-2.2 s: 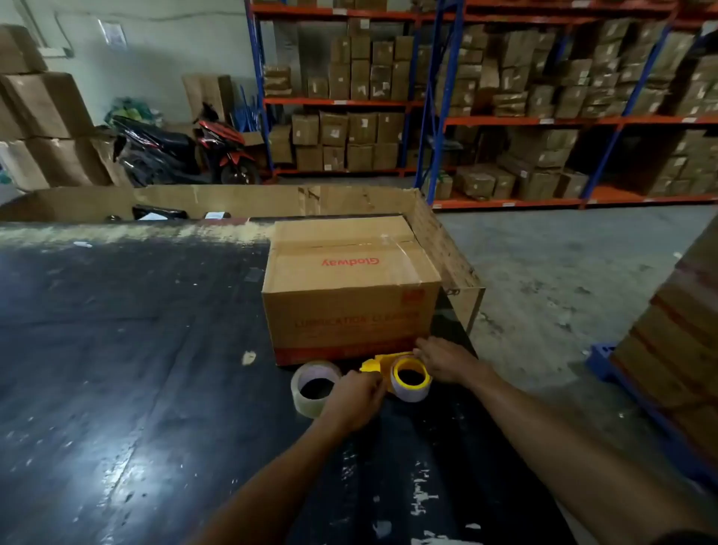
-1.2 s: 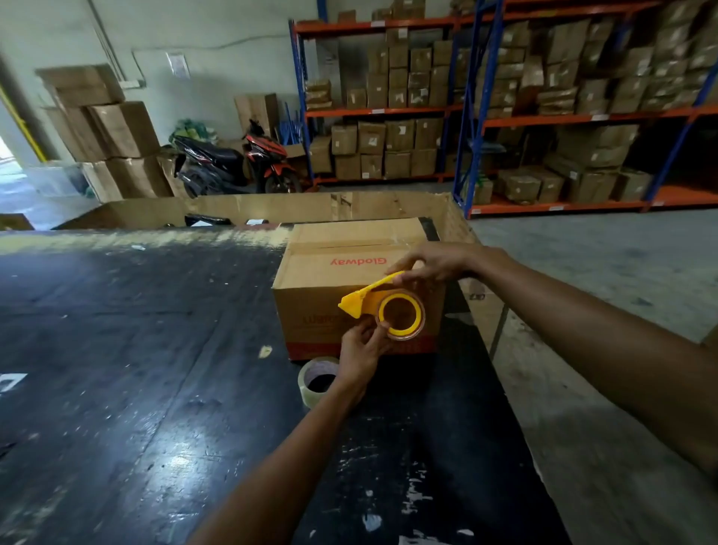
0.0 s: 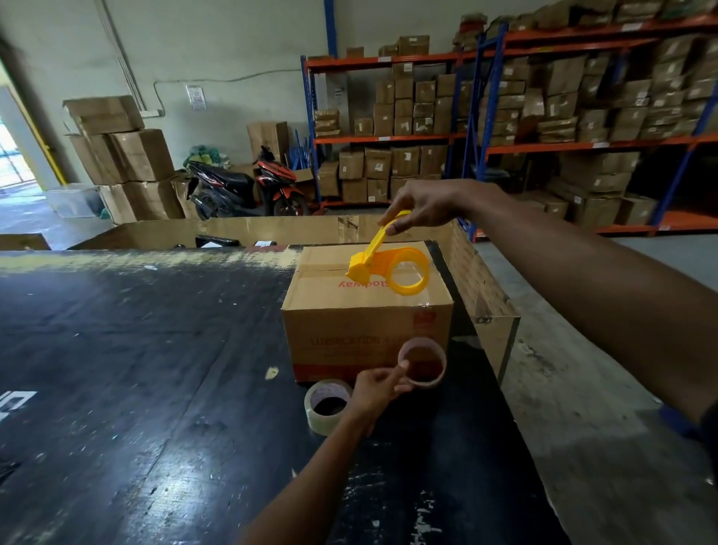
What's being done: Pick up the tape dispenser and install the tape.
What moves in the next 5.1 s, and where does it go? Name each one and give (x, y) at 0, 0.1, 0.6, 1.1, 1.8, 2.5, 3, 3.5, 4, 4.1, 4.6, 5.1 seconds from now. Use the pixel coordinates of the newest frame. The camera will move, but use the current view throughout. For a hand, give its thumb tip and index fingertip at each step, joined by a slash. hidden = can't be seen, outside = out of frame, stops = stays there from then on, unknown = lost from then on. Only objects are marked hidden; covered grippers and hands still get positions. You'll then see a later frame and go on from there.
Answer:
yellow tape dispenser: (389, 266) (390, 266) (390, 269) (375, 275) (355, 274) (346, 268) (347, 252) (372, 257) (365, 247) (360, 245) (347, 239) (357, 241)
empty white tape core: (422, 362) (422, 379) (418, 402) stops
full roll of clear tape: (329, 407) (329, 407) (329, 407) (334, 412) (353, 370) (363, 279) (360, 265) (389, 269) (383, 262) (379, 259) (357, 255) (374, 254)
left hand: (407, 365)/(411, 384) (409, 378)/(404, 399) (403, 394)/(391, 411) (360, 374)/(334, 359) (366, 393)/(340, 339) (391, 295)/(330, 259) (392, 278)/(329, 245) (379, 303)/(353, 261) (351, 287)/(344, 260) (372, 298)/(340, 250) (386, 277)/(324, 250) (380, 285)/(338, 234)
right hand: (388, 229)/(378, 225) (390, 230)/(379, 225) (390, 232)/(380, 229) (373, 238)/(365, 235) (351, 237)/(344, 236) (352, 226)/(345, 224) (379, 253)/(357, 227) (378, 258)/(363, 242) (369, 252)/(353, 229) (365, 249)/(350, 228) (353, 248)/(347, 229) (366, 243)/(353, 226)

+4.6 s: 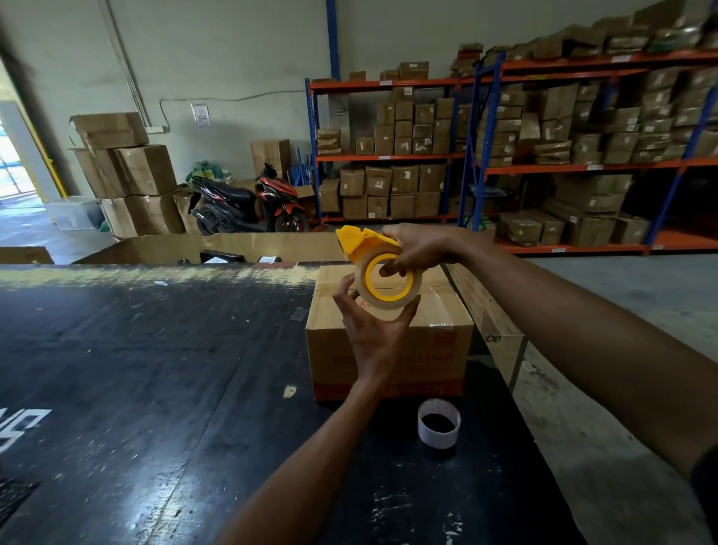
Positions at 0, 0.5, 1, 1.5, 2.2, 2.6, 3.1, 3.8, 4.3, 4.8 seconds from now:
yellow tape dispenser: (377, 263) (387, 265) (377, 259) (375, 260) (376, 246) (371, 235) (385, 244) (382, 240) (386, 238) (391, 251)
full roll of clear tape: (388, 279) (405, 278) (391, 273) (392, 273) (396, 260) (384, 251) (404, 258) (400, 257) (405, 252) (407, 267)
left hand: (417, 301)/(357, 274) (411, 308)/(370, 259) (406, 305)/(359, 268) (398, 305)/(357, 260) (400, 300)/(356, 249) (398, 286)/(347, 252) (400, 297)/(363, 248) (393, 297)/(360, 248) (371, 285)/(368, 278) (367, 288)/(368, 285)
right hand: (383, 272)/(377, 253) (395, 268)/(383, 250) (389, 265)/(373, 248) (381, 265)/(372, 246) (384, 250)/(368, 234) (377, 240)/(368, 225) (390, 245)/(375, 229) (387, 246)/(374, 230) (391, 240)/(378, 226) (393, 261)/(380, 240)

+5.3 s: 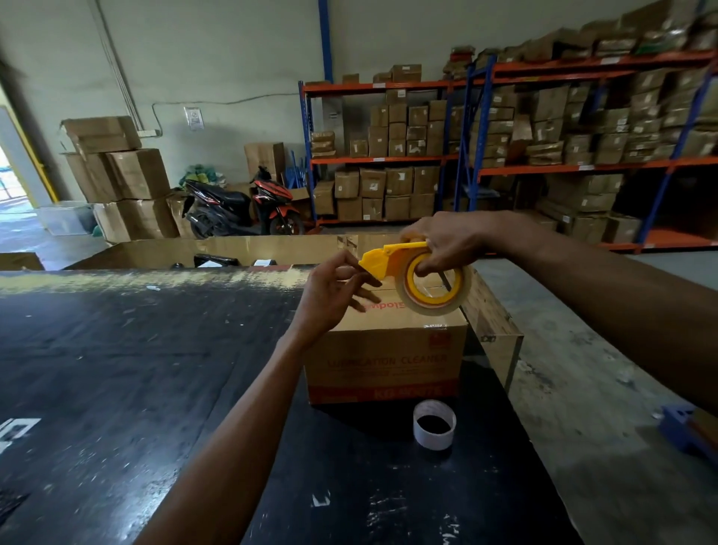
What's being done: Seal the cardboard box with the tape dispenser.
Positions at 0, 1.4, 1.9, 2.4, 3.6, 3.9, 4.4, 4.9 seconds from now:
yellow tape dispenser: (413, 270) (425, 263) (415, 273) (414, 277) (418, 289) (417, 289) (420, 294) (425, 302)
full roll of clear tape: (433, 282) (439, 274) (427, 286) (428, 287) (431, 297) (430, 296) (435, 301) (439, 309)
left hand: (364, 273)/(362, 272) (407, 262)/(415, 263) (406, 278)/(414, 279) (407, 272)/(413, 275) (407, 270)/(403, 265) (404, 288)/(414, 287) (412, 296)/(416, 282) (417, 301)/(420, 283)
right hand: (412, 272)/(401, 254) (422, 259)/(430, 242) (409, 267)/(426, 266) (407, 270)/(425, 268) (408, 276)/(426, 272) (405, 274)/(424, 269) (409, 280)/(431, 273) (412, 282)/(432, 274)

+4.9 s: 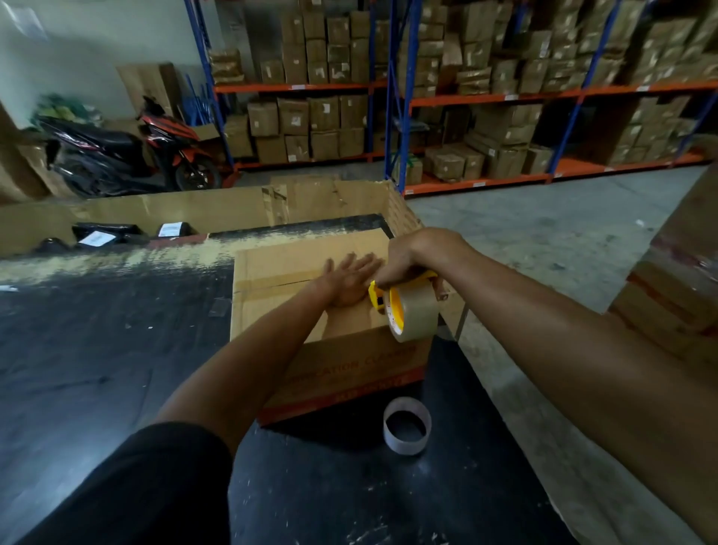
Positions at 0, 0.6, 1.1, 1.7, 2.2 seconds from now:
yellow tape dispenser: (393, 301) (399, 319) (416, 337) (405, 368) (335, 429)
full roll of clear tape: (412, 309) (420, 329) (439, 350) (426, 382) (355, 441)
left hand: (374, 285)/(375, 259) (382, 296)/(382, 268) (389, 290)/(384, 266) (387, 286)/(380, 260) (297, 305)/(289, 283)
right hand: (376, 280)/(397, 260) (385, 306)/(410, 279) (398, 321)/(432, 301) (407, 353)/(411, 353) (342, 422)/(333, 414)

